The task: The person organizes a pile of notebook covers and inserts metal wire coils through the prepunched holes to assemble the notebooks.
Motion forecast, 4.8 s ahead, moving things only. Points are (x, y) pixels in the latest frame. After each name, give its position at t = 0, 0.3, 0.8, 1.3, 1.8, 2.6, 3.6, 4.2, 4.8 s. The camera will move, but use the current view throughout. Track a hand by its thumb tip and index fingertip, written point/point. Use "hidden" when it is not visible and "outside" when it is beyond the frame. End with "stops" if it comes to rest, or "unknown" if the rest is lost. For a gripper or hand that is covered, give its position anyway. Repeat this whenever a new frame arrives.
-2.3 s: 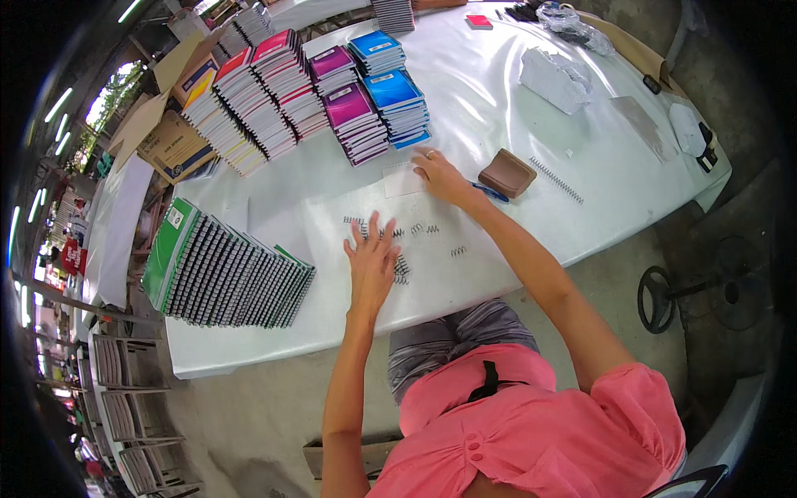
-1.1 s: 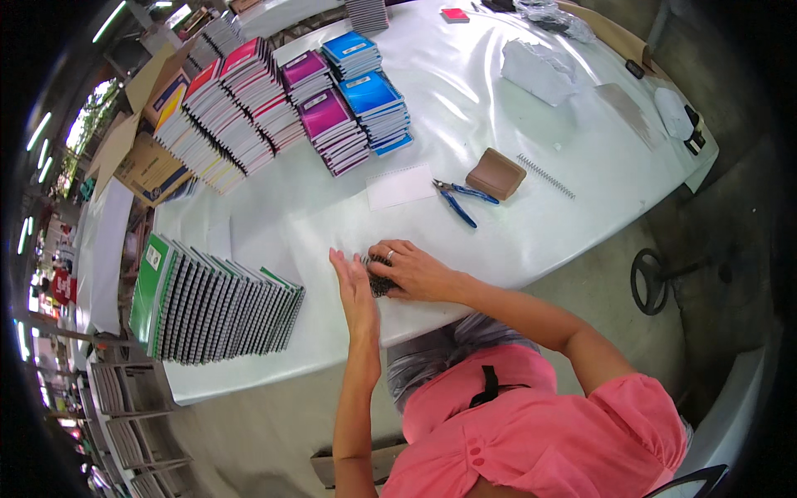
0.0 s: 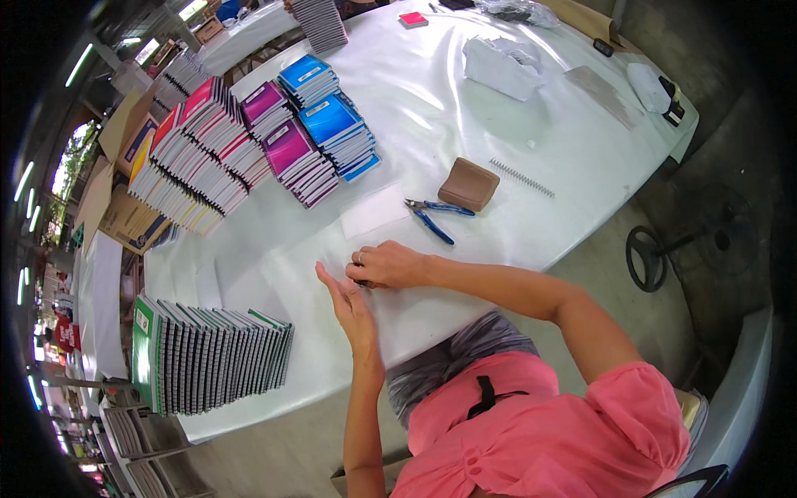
bunch of black wire coil offcuts: (364, 281) (391, 181) (532, 31) hidden hidden hidden hidden hidden hidden
small green notebook cover with white back: (374, 212) (374, 212) (374, 212) (374, 212) (367, 214) (373, 266) (344, 273) (305, 258) (297, 270)
left hand: (343, 277)/(317, 265) (356, 279)/(329, 263) (393, 279)/(362, 252) (397, 280)/(362, 251) (383, 273)/(338, 250) (366, 269)/(355, 244) (310, 298)/(307, 277) (319, 382)/(302, 364) (256, 383)/(241, 385)
right hand: (366, 285)/(357, 275) (378, 194)/(378, 178) (516, 27)/(530, 27) (466, 57)/(462, 53) (394, 215)/(382, 190) (365, 255)/(357, 231) (375, 243)/(373, 243) (330, 229)/(327, 223) (220, 295)/(209, 271)

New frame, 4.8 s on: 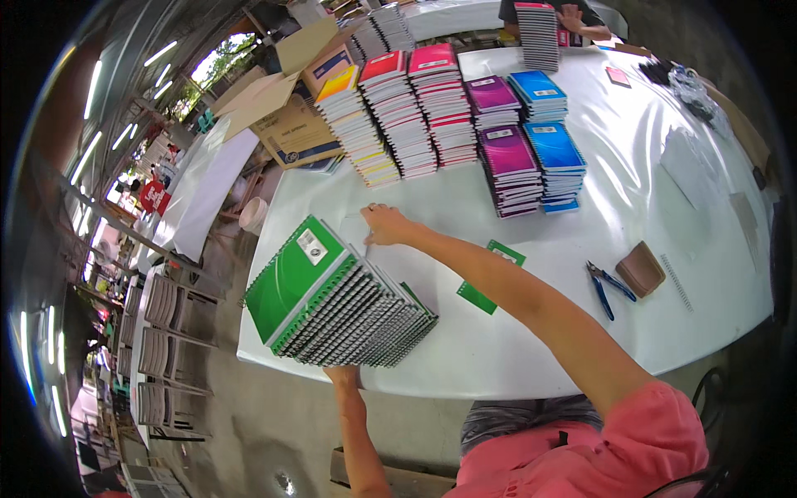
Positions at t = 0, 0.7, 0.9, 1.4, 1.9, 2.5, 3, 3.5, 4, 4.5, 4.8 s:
small green notebook cover with white back: (491, 274) (491, 274) (491, 274) (491, 274) (491, 274) (491, 274) (491, 274) (593, 193) (616, 209) (612, 222) (612, 222)
small white paper sheets: (357, 233) hidden hidden hidden (366, 230) (427, 208) (409, 242) stops
blue-handled cutting pliers: (605, 285) (605, 285) (605, 285) (605, 285) (605, 285) (605, 285) (605, 285) (605, 285) (605, 285) (567, 303) (568, 308)
stack of green spiral notebooks: (336, 303) (336, 303) (336, 303) (336, 303) (336, 303) (336, 303) (336, 303) (336, 303) (336, 296) (341, 285) (338, 275)
left hand: (349, 341)/(330, 334) (348, 343)/(330, 329) (349, 338)/(334, 328) (342, 338)/(331, 329) (354, 337)/(333, 328) (346, 336)/(328, 326) (339, 344)/(330, 330) (323, 353)/(323, 345) (390, 358)/(342, 347) (399, 351)/(373, 342) (390, 343)/(367, 336)
right hand: (365, 246)/(364, 218) (362, 255)/(357, 214) (364, 253)/(367, 211) (364, 253)/(365, 221) (378, 230)/(373, 210) (428, 205)/(434, 186) (473, 263)/(447, 237) (588, 185)/(588, 172) (608, 235)/(615, 222) (581, 323)/(584, 296) (577, 324)/(567, 297)

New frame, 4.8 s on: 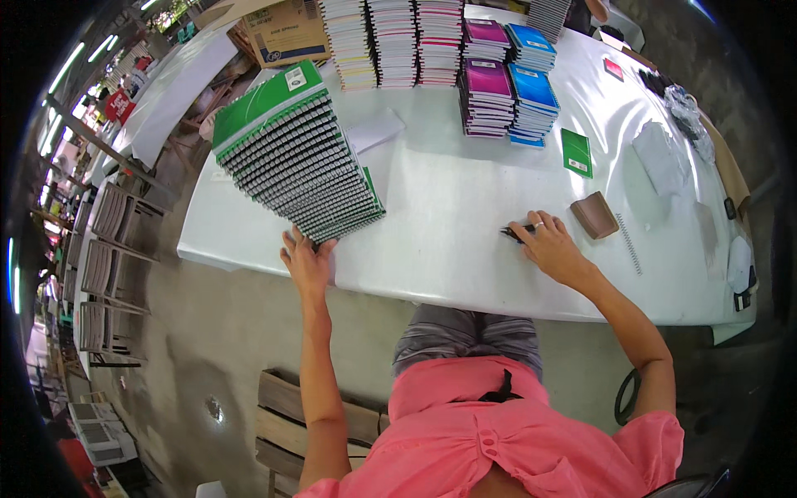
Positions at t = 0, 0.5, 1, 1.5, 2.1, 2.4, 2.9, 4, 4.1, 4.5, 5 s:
blue-handled cutting pliers: (519, 232) (513, 226) (434, 205) (420, 117) (334, 56) (348, 96) (340, 60) (344, 107) (343, 101) (346, 79) (348, 116)
left hand: (334, 240)/(311, 231) (353, 231)/(283, 226) (363, 227)/(288, 233) (264, 172)/(227, 136) (312, 108)/(313, 82) (311, 111)/(310, 82) unknown
right hand: (525, 252)/(518, 223) (523, 238)/(509, 212) (444, 215)/(433, 194) (450, 137)/(414, 110) (364, 54)/(329, 64) (421, 108)/(385, 79) (376, 58)/(336, 65) (408, 129)/(388, 98) (379, 96)/(343, 74) (370, 78)/(338, 87) (418, 116)/(401, 103)

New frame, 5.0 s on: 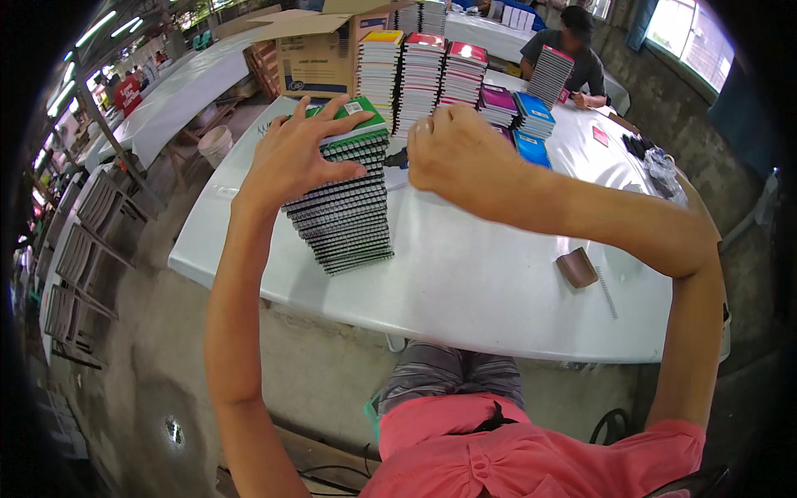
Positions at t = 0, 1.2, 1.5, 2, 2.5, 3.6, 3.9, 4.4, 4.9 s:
blue-handled cutting pliers: (400, 158) (406, 145) (396, 170) (396, 144) (397, 145) (383, 183) (396, 160) (407, 159) (390, 198)
right hand: (457, 169)/(444, 156) (422, 152)/(411, 160) (428, 174)/(412, 170) (413, 157)/(404, 165) (416, 161)/(405, 167) (427, 184)/(421, 177) (410, 179)/(407, 186) (418, 188)/(406, 188) (418, 203)/(417, 200)

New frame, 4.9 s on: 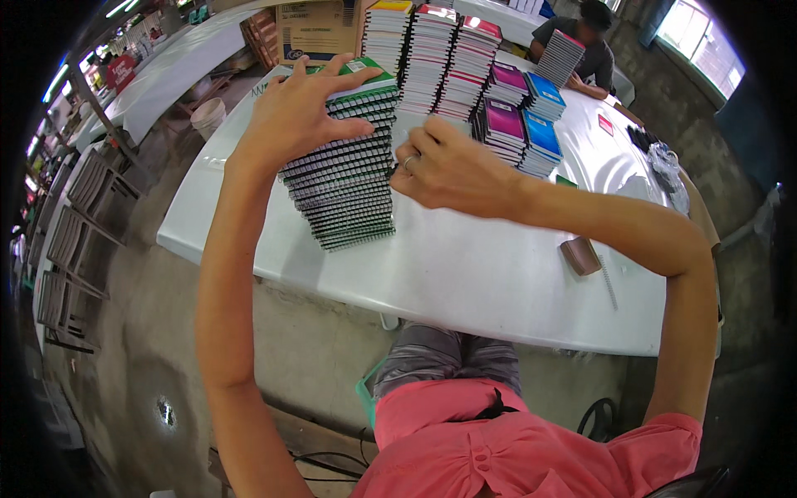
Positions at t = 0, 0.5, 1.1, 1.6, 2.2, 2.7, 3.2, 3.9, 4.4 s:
blue-handled cutting pliers: (397, 169) (414, 145) (408, 158) (399, 177) (407, 159) (411, 157) (393, 194) (399, 193) (399, 201)
right hand: (427, 177)/(427, 174) (426, 163)/(419, 169) (422, 177)/(410, 182) (421, 186)/(418, 182) (420, 174)/(412, 180) (429, 184)/(419, 180) (428, 196)/(424, 192) (435, 206)/(426, 201) (430, 203)/(426, 197)

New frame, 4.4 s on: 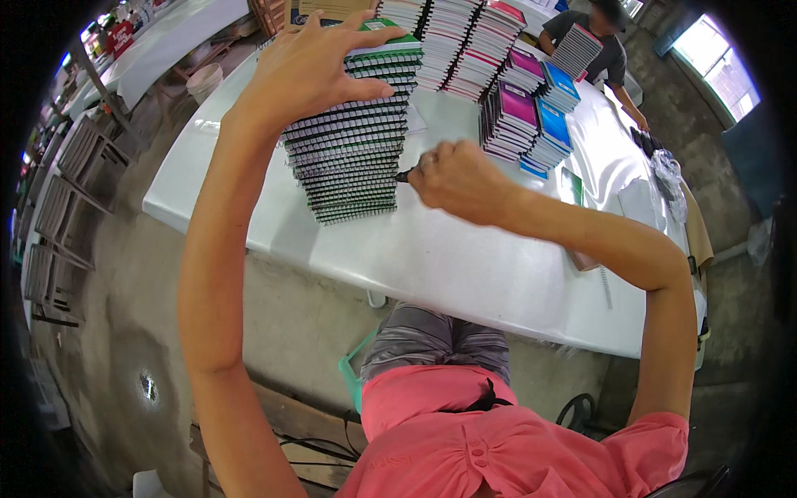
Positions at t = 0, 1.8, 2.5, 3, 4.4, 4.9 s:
blue-handled cutting pliers: (405, 177) (417, 168) (418, 174) (401, 201) stops
left hand: (380, 91)/(397, 30) (391, 97)/(398, 32) (389, 99)/(387, 39) (397, 97)/(402, 36) (401, 95)/(403, 35) (391, 97)/(393, 38)
right hand: (437, 182)/(434, 175) (429, 186)/(410, 189) (429, 197)/(415, 192) (428, 211)/(424, 207) (440, 207)/(430, 192) (425, 208)/(416, 200)

